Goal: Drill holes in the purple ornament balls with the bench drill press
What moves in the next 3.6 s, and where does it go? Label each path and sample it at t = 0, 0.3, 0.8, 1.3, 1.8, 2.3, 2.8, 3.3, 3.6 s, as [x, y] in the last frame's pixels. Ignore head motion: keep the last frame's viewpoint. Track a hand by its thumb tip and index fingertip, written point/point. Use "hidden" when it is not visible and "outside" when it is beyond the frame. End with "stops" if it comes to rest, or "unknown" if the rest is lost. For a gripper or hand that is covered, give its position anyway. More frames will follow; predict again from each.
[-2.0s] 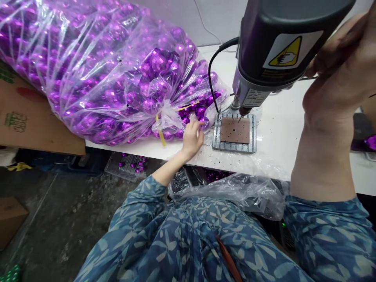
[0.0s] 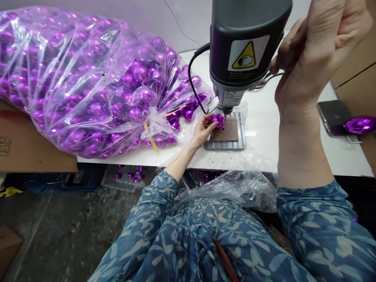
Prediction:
purple ornament ball: [218, 121] [221, 122] [224, 125] stops
drill press feed lever: [278, 69] [278, 69] [278, 69] [276, 70] [269, 81] [266, 87] [266, 90] [265, 90] [275, 72]
left hand: [219, 121]/[214, 116] [224, 123]/[217, 117] [227, 132]/[222, 120] [229, 130]/[223, 120] stops
right hand: outside/[315, 37] outside/[312, 34] outside/[301, 36] outside/[301, 47] [306, 53]/[291, 94] [293, 77]/[290, 105] [285, 97]/[276, 113] [279, 100]/[274, 116] outside/[300, 59]

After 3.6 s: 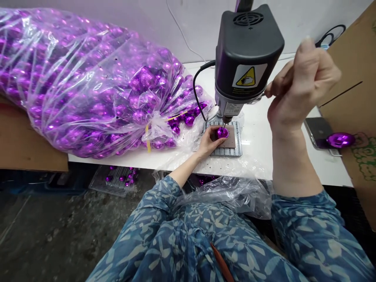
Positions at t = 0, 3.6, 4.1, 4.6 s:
purple ornament ball: hidden [187, 119] [187, 116] [208, 132]
left hand: [228, 138]/[220, 128] [194, 136]/[197, 138] [185, 111]/[185, 111] [210, 132]/[205, 125]

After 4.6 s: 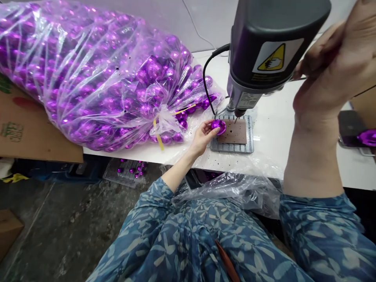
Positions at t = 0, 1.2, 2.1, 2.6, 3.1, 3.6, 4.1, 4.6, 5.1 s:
purple ornament ball: [218, 128] [233, 128] [233, 128] [234, 129] [224, 163] hidden hidden hidden hidden
purple ornament ball: hidden hidden hidden hidden hidden hidden [203, 106] [200, 121] [215, 133]
drill press feed lever: [301, 74] [299, 81] [286, 96] [284, 96] [305, 70] [303, 70] [306, 69] [302, 71] [303, 74]
left hand: [220, 127]/[215, 120] [236, 134]/[232, 122] [235, 134]/[232, 122] [236, 134]/[232, 122] [229, 168]/[225, 160] [204, 125]/[208, 125] [209, 122]/[205, 121] [206, 125]/[199, 109] [216, 124]/[216, 128]
right hand: outside/[330, 48] outside/[330, 78] [307, 104]/[287, 107] [303, 105]/[288, 123] outside/[339, 49] outside/[342, 47] outside/[339, 48] outside/[330, 56] outside/[340, 43]

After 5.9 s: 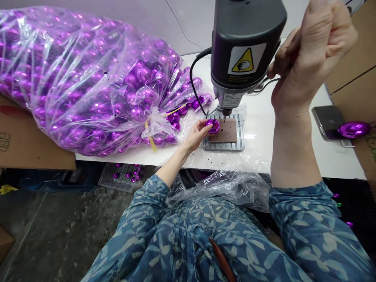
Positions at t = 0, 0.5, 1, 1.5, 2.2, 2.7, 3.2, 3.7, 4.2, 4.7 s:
purple ornament ball: [213, 126] [219, 123] [223, 127] [224, 128] [224, 127] [224, 127] [224, 127] [224, 127] [210, 153] hidden
drill press feed lever: [276, 74] [277, 74] [277, 74] [272, 80] [264, 92] [264, 93] [263, 95] [273, 74] [273, 72] [272, 70]
left hand: [214, 124]/[210, 121] [221, 125]/[215, 119] [228, 134]/[222, 121] [229, 134]/[223, 122] [229, 133]/[223, 122] [228, 133]/[224, 122] [229, 133]/[224, 122] [228, 133]/[222, 122] [212, 163]/[213, 153] [192, 149]/[198, 146]
right hand: outside/[307, 42] [338, 1]/[301, 45] outside/[307, 46] [328, 21]/[305, 67] [291, 86]/[283, 110] [281, 101]/[274, 114] [272, 110]/[266, 120] [315, 4]/[289, 63] outside/[298, 51] outside/[298, 51]

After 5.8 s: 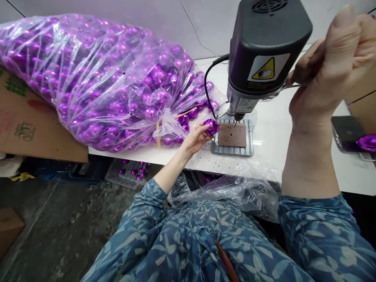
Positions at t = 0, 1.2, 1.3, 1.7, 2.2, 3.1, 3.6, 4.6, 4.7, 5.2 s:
purple ornament ball: [211, 127] [231, 129] [231, 130] [232, 132] [232, 131] [233, 132] [233, 132] [222, 154] [214, 174] hidden
drill press feed lever: [294, 81] [302, 71] [302, 71] [302, 72] [301, 72] [281, 98] [279, 100] [294, 79] stops
left hand: [211, 123]/[210, 123] [235, 137]/[231, 123] [235, 138]/[232, 123] [237, 137]/[232, 125] [236, 138]/[232, 125] [236, 139]/[233, 125] [236, 139]/[232, 126] [230, 156]/[224, 148] [222, 175]/[218, 167] [194, 117]/[201, 113]
right hand: [371, 8]/[322, 61] outside/[320, 40] outside/[319, 43] [362, 2]/[322, 42] outside/[326, 40] [318, 89]/[302, 116] [301, 110]/[283, 116] [374, 8]/[324, 65] [369, 13]/[326, 66] [361, 14]/[328, 65]

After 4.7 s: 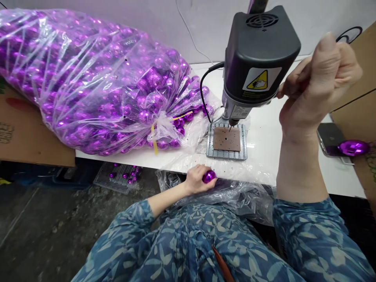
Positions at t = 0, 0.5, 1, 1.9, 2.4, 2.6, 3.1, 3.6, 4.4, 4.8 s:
purple ornament ball: hidden hidden [195, 118] [221, 135] [225, 134] [227, 135] stops
drill press feed lever: [283, 91] [284, 90] [283, 91] [285, 93] [286, 93] [286, 94] [285, 95] [275, 106] [271, 109] [269, 110]
left hand: [217, 178]/[213, 170] [189, 120]/[196, 116] [198, 123]/[196, 110] [225, 140]/[223, 127] [227, 141]/[225, 129] [228, 142]/[228, 130] [232, 140]/[229, 131] stops
right hand: [350, 38]/[312, 79] [343, 38]/[314, 79] [341, 37]/[319, 78] [356, 43]/[310, 78] [357, 45]/[315, 78] [358, 47]/[314, 79] [355, 48]/[314, 77] [321, 91]/[295, 120] [296, 118]/[272, 130] [284, 128]/[268, 135]

